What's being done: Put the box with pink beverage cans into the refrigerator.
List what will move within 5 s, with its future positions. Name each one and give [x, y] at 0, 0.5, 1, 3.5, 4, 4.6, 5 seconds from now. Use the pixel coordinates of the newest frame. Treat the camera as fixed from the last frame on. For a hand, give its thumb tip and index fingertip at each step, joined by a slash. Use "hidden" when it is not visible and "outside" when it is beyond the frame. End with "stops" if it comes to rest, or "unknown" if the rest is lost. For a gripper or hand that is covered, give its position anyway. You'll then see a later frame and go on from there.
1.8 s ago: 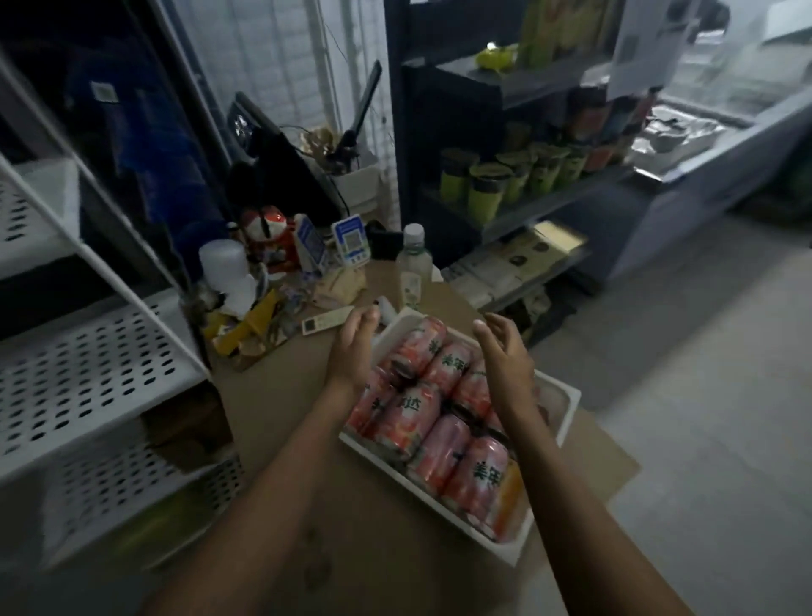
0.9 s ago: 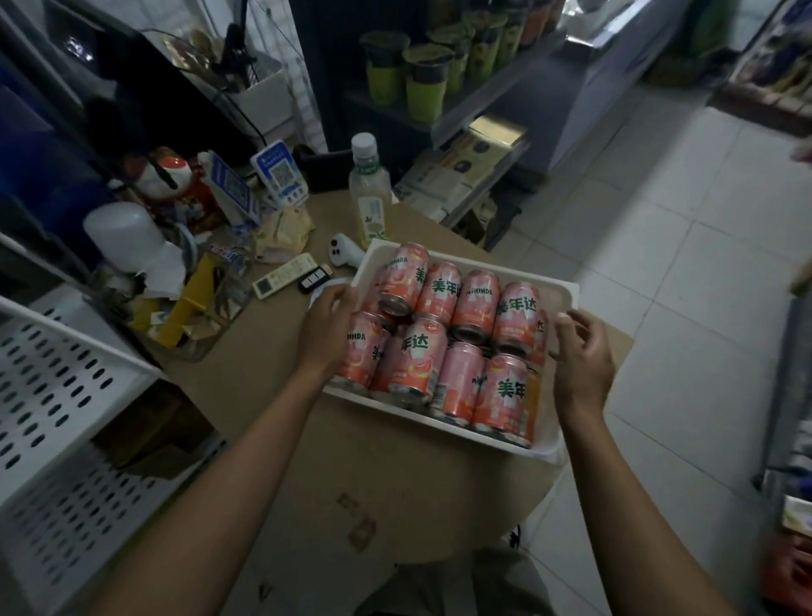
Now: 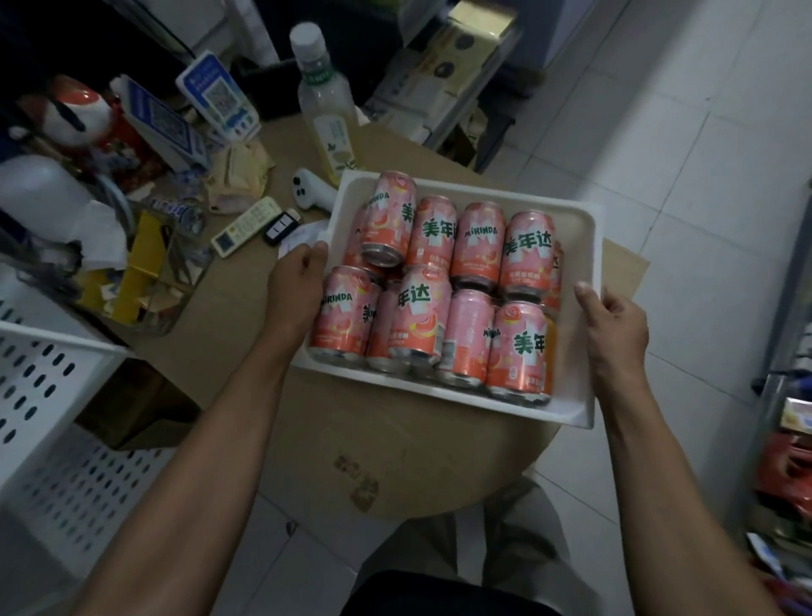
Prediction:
white plastic box: [450, 297] [635, 307] outside hidden outside outside outside
left hand: [321, 241]/[329, 263] [542, 223]/[526, 256] outside unknown
right hand: [582, 281]/[571, 297] outside outside unknown

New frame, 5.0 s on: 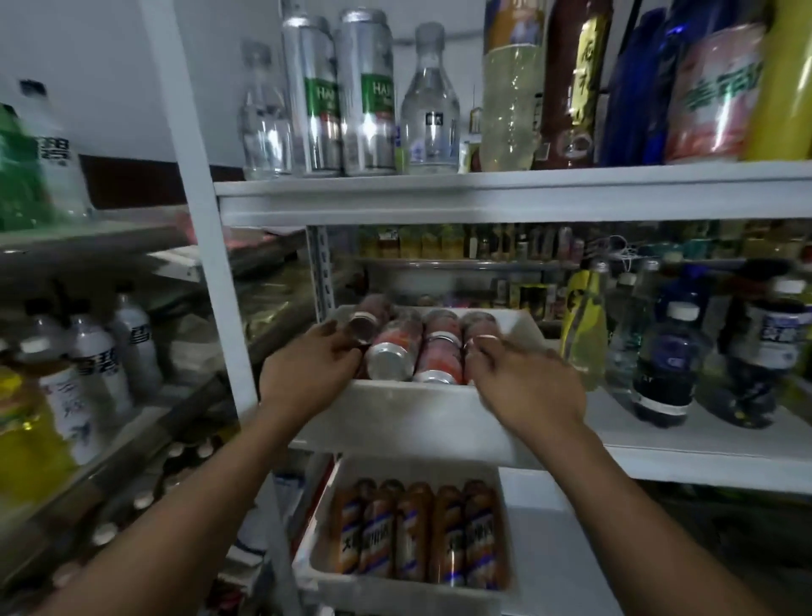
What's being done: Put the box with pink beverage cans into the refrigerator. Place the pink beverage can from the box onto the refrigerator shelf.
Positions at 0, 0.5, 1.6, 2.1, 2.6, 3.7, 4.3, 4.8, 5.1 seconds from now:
pink Mirinda can: [395, 348] [395, 348] [390, 336] [379, 274] [118, 299] hidden hidden hidden hidden
left hand: [358, 343]/[363, 343] [346, 347]/[343, 352] [410, 332]/[386, 347] [359, 294]/[343, 259] [123, 332]/[85, 276] unknown
right hand: [481, 347]/[484, 341] [472, 353]/[472, 341] [387, 330]/[392, 332] [387, 304]/[399, 251] [154, 316]/[161, 273] unknown

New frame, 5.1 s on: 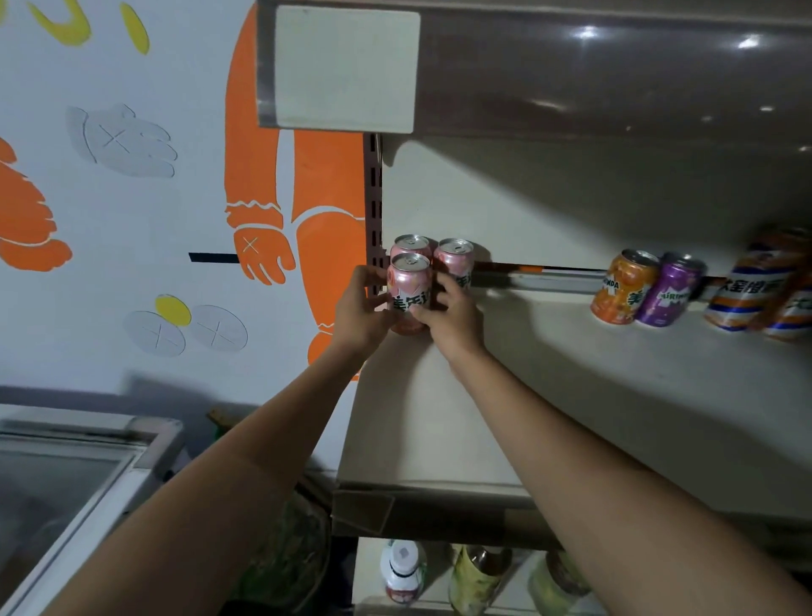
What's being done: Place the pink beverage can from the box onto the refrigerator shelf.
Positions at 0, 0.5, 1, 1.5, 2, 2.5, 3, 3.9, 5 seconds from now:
left hand: [401, 316]/[387, 280] [410, 315]/[404, 272] outside unknown
right hand: [411, 309]/[430, 276] [443, 310]/[465, 267] outside unknown

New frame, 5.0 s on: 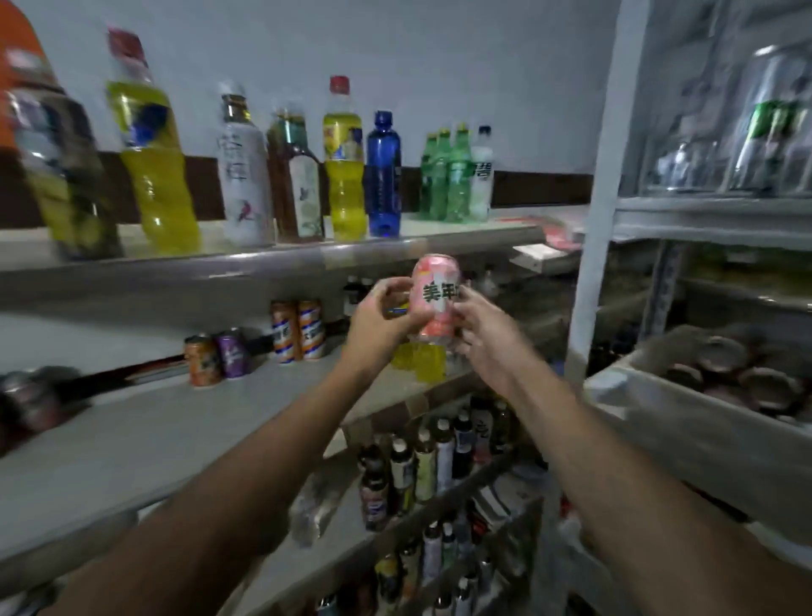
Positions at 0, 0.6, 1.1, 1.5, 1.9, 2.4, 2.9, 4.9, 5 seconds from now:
pink Mirinda can: [434, 296] [187, 353] [34, 419] [19, 425] [15, 417] stops
pink Mirinda can: hidden hidden hidden hidden hidden hidden hidden [712, 348] [733, 344]
left hand: [440, 312]/[419, 287] [174, 374]/[169, 342] outside outside outside outside [270, 354]/[274, 333] [729, 327]/[698, 330] [709, 322]/[686, 328]
right hand: [454, 305]/[442, 291] [185, 365]/[194, 343] [33, 436]/[50, 403] [2, 444]/[37, 410] outside/[33, 403] [29, 425]/[64, 388] [321, 350]/[343, 325] [779, 344]/[789, 337] [775, 345]/[789, 334]

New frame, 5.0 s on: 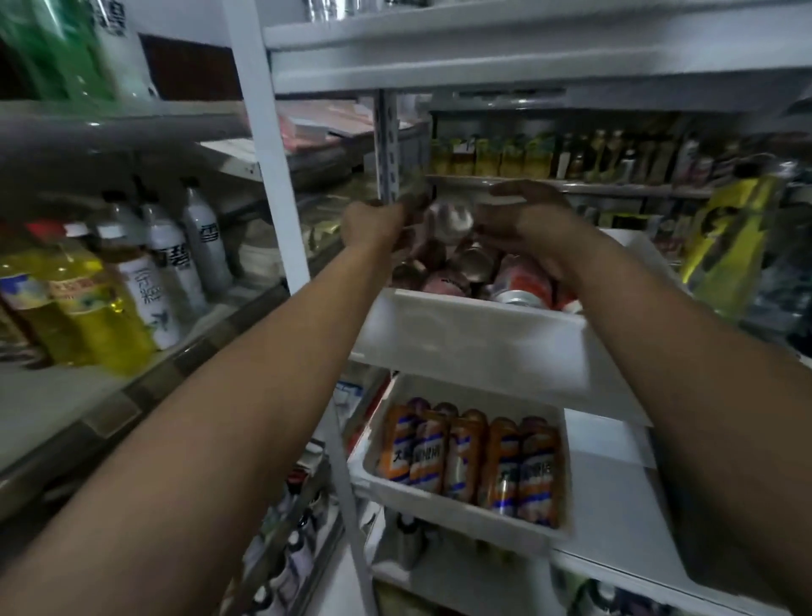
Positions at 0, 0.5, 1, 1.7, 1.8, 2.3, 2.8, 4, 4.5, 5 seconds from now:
pink Mirinda can: [440, 222] [434, 231] [446, 164] outside outside hidden hidden hidden hidden hidden
left hand: [418, 203]/[404, 215] [437, 214]/[421, 226] [433, 203]/[416, 174] outside outside unknown
right hand: [470, 215]/[477, 198] [468, 229]/[463, 202] [454, 176]/[456, 161] outside outside unknown

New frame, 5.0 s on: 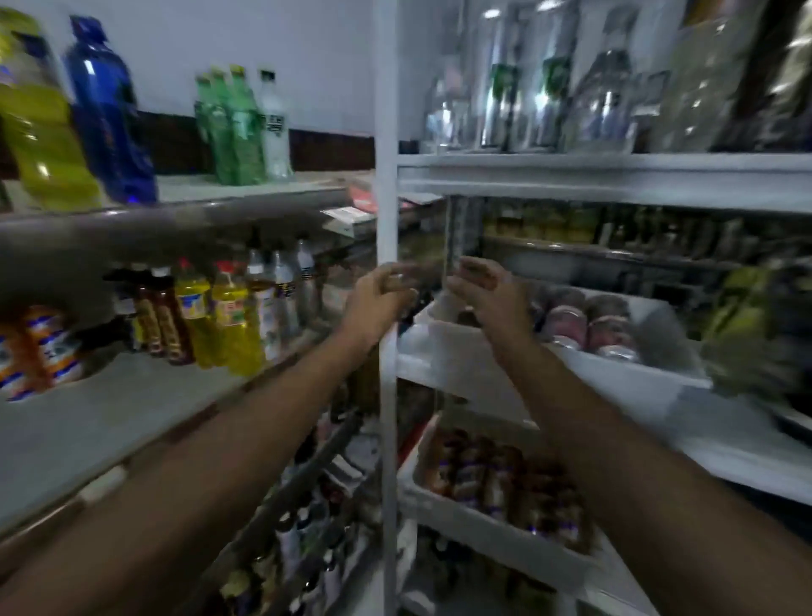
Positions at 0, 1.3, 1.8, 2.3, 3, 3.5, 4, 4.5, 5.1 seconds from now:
pink Mirinda can: [565, 325] [559, 315] [560, 250] [394, 249] outside outside outside outside outside
left hand: [412, 297]/[417, 274] [564, 291]/[546, 273] [540, 254]/[532, 234] [365, 242]/[376, 248] outside outside outside outside outside
right hand: [449, 285]/[460, 267] [590, 274]/[605, 258] [566, 249]/[559, 245] [409, 254]/[413, 230] outside outside outside outside outside

